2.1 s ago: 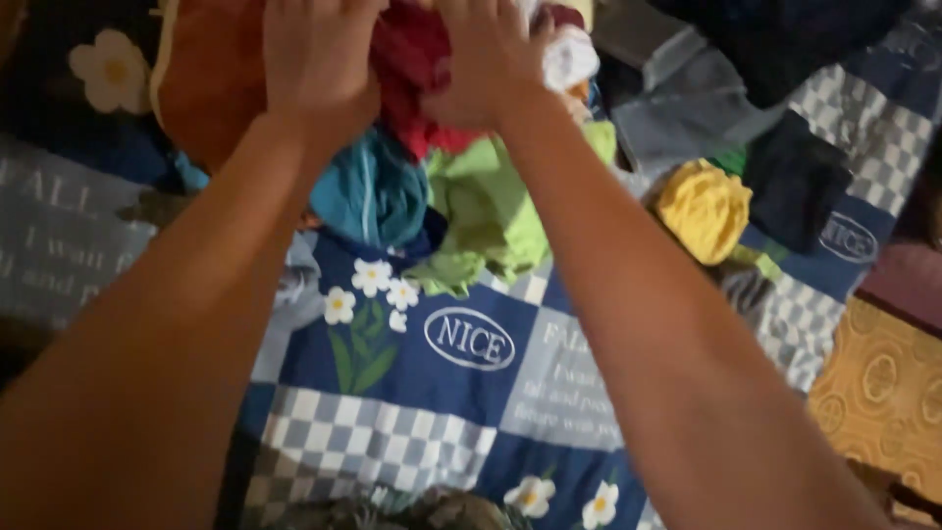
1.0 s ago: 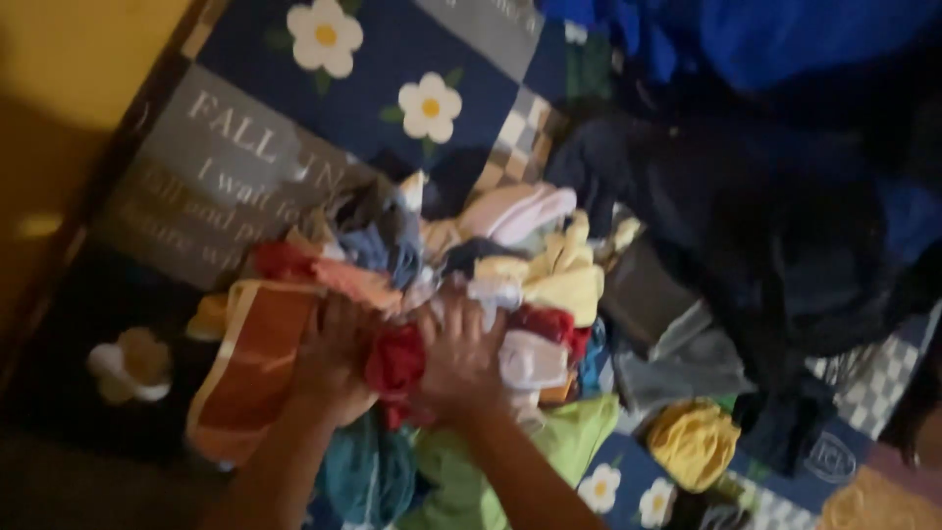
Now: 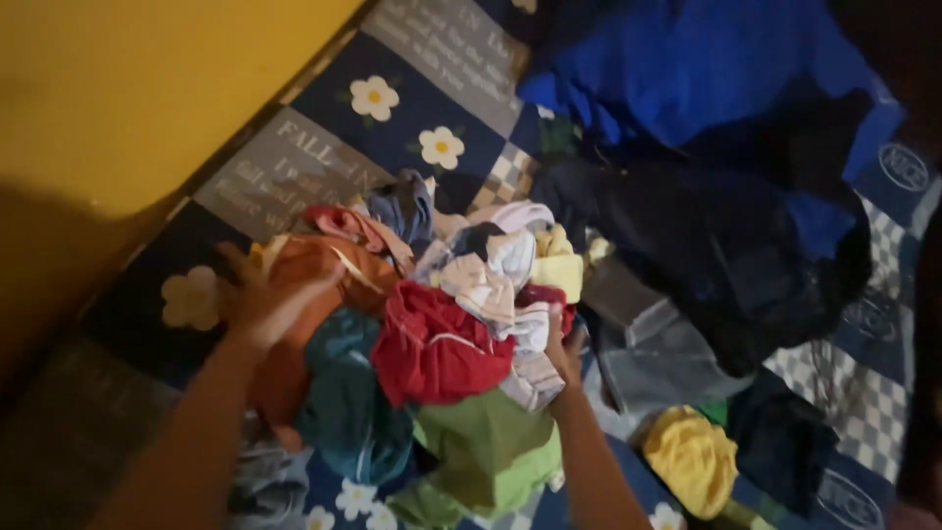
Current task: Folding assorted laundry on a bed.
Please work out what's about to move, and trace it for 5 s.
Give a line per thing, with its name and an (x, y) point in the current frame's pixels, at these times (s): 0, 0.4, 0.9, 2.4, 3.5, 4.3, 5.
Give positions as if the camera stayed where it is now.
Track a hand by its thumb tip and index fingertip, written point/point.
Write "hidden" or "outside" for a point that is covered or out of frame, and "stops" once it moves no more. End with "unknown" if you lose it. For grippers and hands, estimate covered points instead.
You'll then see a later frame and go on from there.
pile of assorted clothes: (419, 339) (416, 330) (273, 403) outside stops
pale yellow tank top: (555, 268) (526, 236) (320, 291) (540, 351) outside (638, 477) (583, 351)
pale pink tank top: (512, 219) (495, 179) (239, 235) hidden hidden hidden (229, 198)
light blue tank top: hidden hidden (269, 255) hidden hidden hidden (283, 217)
left hand: (351, 266)/(277, 232) (335, 310)/(313, 289) (206, 399)/(153, 375) unknown
right hand: (550, 318)/(559, 319) (482, 295)/(487, 306) (306, 373)/(326, 346) (638, 430)/(677, 389) outside outside (678, 424)/(683, 406)

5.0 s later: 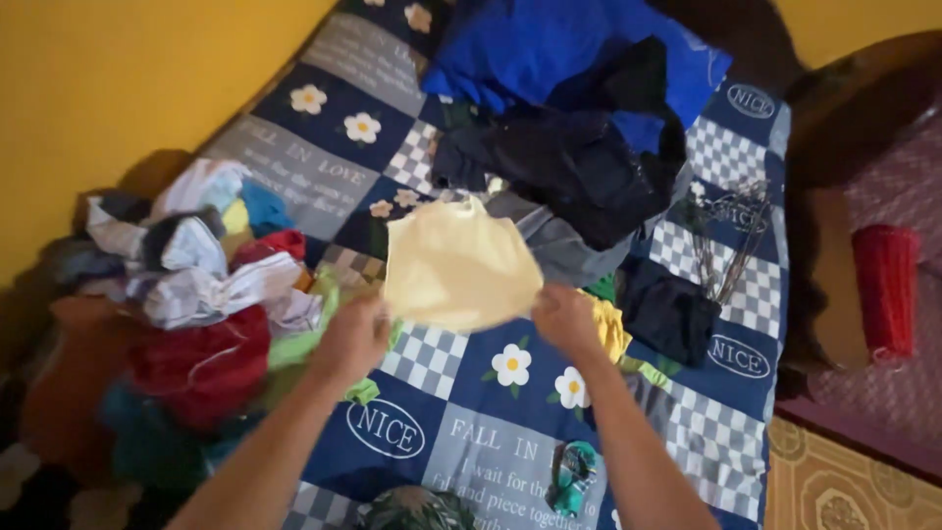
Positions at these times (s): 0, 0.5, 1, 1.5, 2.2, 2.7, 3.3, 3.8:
pile of assorted clothes: (191, 317) (191, 317) (191, 317) (198, 324) (197, 336) stops
pale yellow tank top: (461, 268) (449, 321) stops
bright yellow tank top: (235, 221) (235, 221) (235, 221) (235, 221) (226, 252) (138, 143) (183, 181) (380, 285)
left hand: (383, 316)/(382, 311) (428, 352)/(430, 318) (428, 358)/(424, 313) (226, 326)/(210, 292) (212, 297)/(207, 282) (31, 110)/(20, 80) outside (344, 231)/(300, 105)
right hand: (536, 303)/(539, 290) (444, 335)/(457, 306) (440, 325)/(453, 294) (313, 307)/(321, 282) (217, 279)/(206, 262) (92, 97)/(107, 85) (394, 189)/(414, 178) (332, 22)/(324, 117)

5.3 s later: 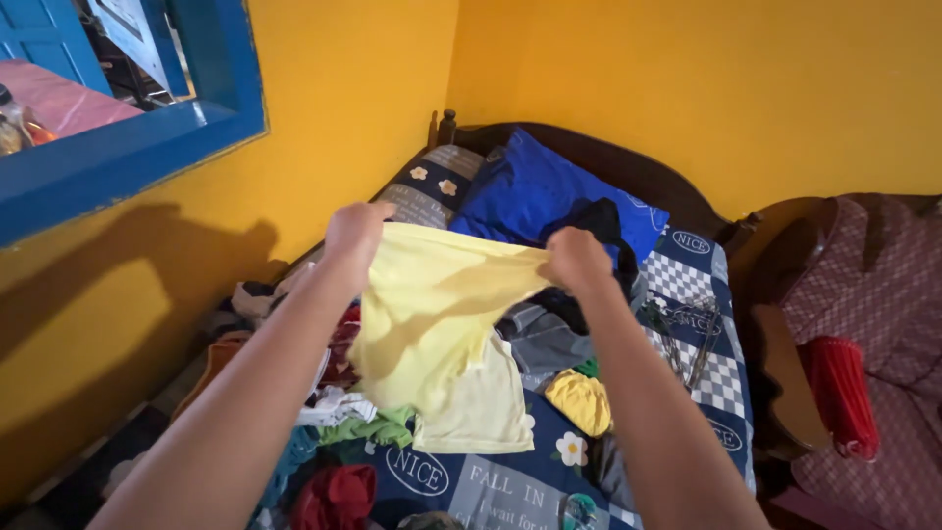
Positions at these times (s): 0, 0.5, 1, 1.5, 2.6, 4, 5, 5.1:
pile of assorted clothes: (302, 397) (302, 397) (302, 397) (302, 397) (273, 393) (270, 408) stops
bright yellow tank top: (434, 309) (483, 268) (481, 276) (509, 391) stops
pale pink tank top: (291, 279) (291, 279) (291, 279) (291, 279) (291, 279) (376, 248) (458, 300) (460, 282)
left hand: (388, 215)/(392, 218) (382, 215)/(394, 222) (409, 244)/(419, 240) (408, 444)/(404, 427) (320, 395)/(309, 385) (354, 201)/(358, 178) (405, 224)/(398, 214) (402, 224)/(392, 214)
right hand: (545, 265)/(549, 257) (585, 204)/(569, 200) (569, 230)/(562, 223) (513, 441)/(518, 424) (323, 424)/(332, 424) (380, 175)/(375, 180) (542, 208)/(544, 203) (549, 209)/(549, 205)

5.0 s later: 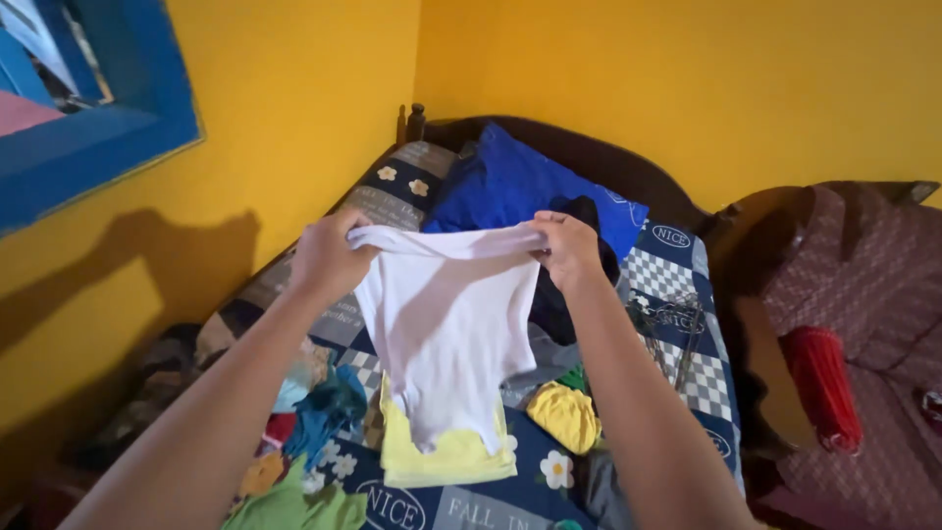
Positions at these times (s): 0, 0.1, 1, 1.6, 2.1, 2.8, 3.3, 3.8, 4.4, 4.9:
pile of assorted clothes: (243, 434) (243, 434) (243, 434) (243, 434) (243, 434) (243, 434) (243, 434) (243, 434) (243, 434) (201, 464)
pale pink tank top: (446, 324) (446, 301) (444, 414) stops
light blue tank top: (294, 386) (294, 386) (294, 386) (294, 386) (284, 388) (393, 319) (412, 310) (332, 277) (333, 324) (333, 324)
left hand: (379, 248)/(370, 235) (375, 247)/(363, 234) (419, 423)/(414, 389) (379, 391)/(379, 361) (317, 328)/(318, 329) (340, 277)/(344, 274) (294, 303)/(288, 291) (234, 251)/(237, 227) (288, 360)/(272, 329) (295, 440)/(278, 428)
right hand: (539, 218)/(540, 212) (547, 218)/(547, 214) (428, 413)/(436, 382) (418, 399)/(426, 375) (302, 365)/(305, 328) (449, 227)/(445, 236) (545, 224)/(536, 224) (410, 219)/(411, 218) (354, 387)/(352, 368) (295, 454)/(294, 435)

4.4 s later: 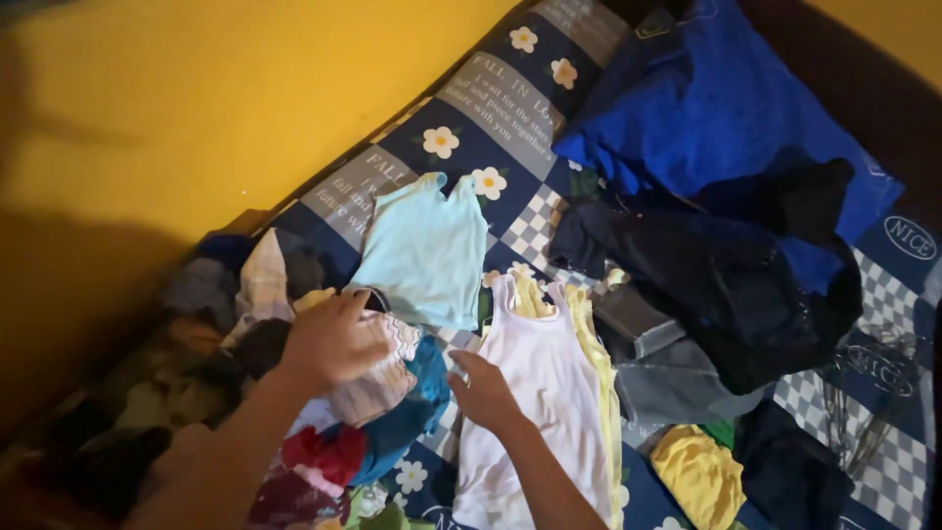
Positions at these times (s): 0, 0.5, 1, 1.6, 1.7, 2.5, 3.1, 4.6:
pile of assorted clothes: (280, 405) (268, 423) (276, 436) (309, 441) (309, 441) (309, 441) (309, 441) (269, 414)
cream yellow camisole: (313, 302) (313, 302) (320, 379) (483, 334) (517, 342) (578, 318) (507, 223) (426, 230)
left hand: (383, 343)/(367, 291) (379, 460)/(359, 430) (316, 403)/(312, 393) (478, 433)/(380, 238) (567, 479)/(532, 247) unknown
right hand: (451, 376)/(452, 348) (375, 465)/(374, 429) (377, 438)/(387, 398) (456, 369)/(417, 334) (581, 422)/(525, 361) outside (650, 180)/(634, 175) (410, 409)/(414, 372)

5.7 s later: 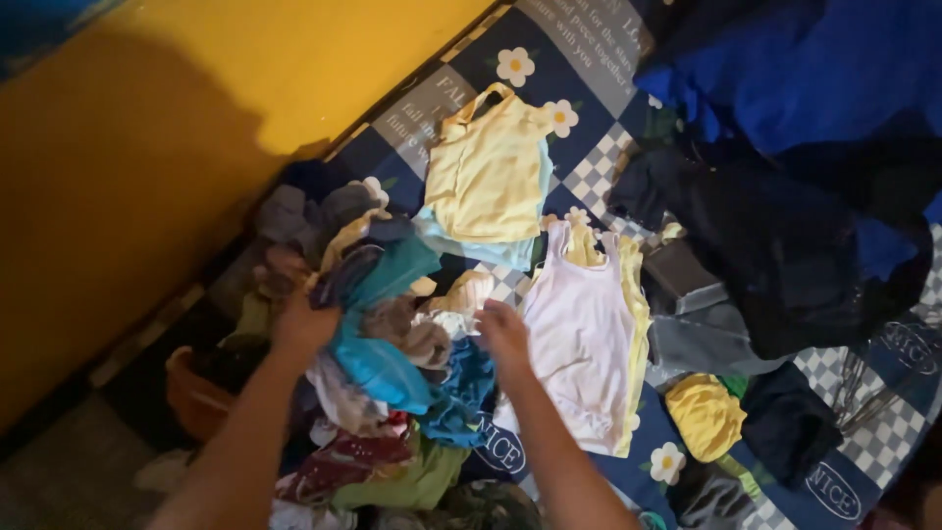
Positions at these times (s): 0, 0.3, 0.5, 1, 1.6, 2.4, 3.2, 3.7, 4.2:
pile of assorted clothes: (339, 361) (337, 378) (329, 380) (323, 403) (328, 397) (309, 384) stops
blue garment with red striped trim: hidden hidden (423, 339) (462, 345) (473, 360) (486, 293) (493, 303) (469, 378) (469, 378)
taupe garment: (408, 331) (390, 367) (374, 373) (350, 406) (350, 406) (350, 406) (409, 379) (381, 386) (381, 409)
left hand: (333, 303)/(319, 285) (300, 324)/(305, 337) (288, 336)/(296, 342) (301, 368)/(300, 378) (289, 361)/(285, 357) (458, 341)/(448, 308) (410, 381)/(396, 295) (419, 395)/(415, 346) (390, 358)/(393, 356)
right hand: (475, 317)/(476, 305) (465, 360)/(473, 351) (414, 381)/(417, 361) (501, 321)/(486, 327) (448, 361)/(445, 324) (519, 287)/(506, 275) (511, 288)/(521, 279) (440, 318)/(431, 316) (407, 351)/(405, 350)

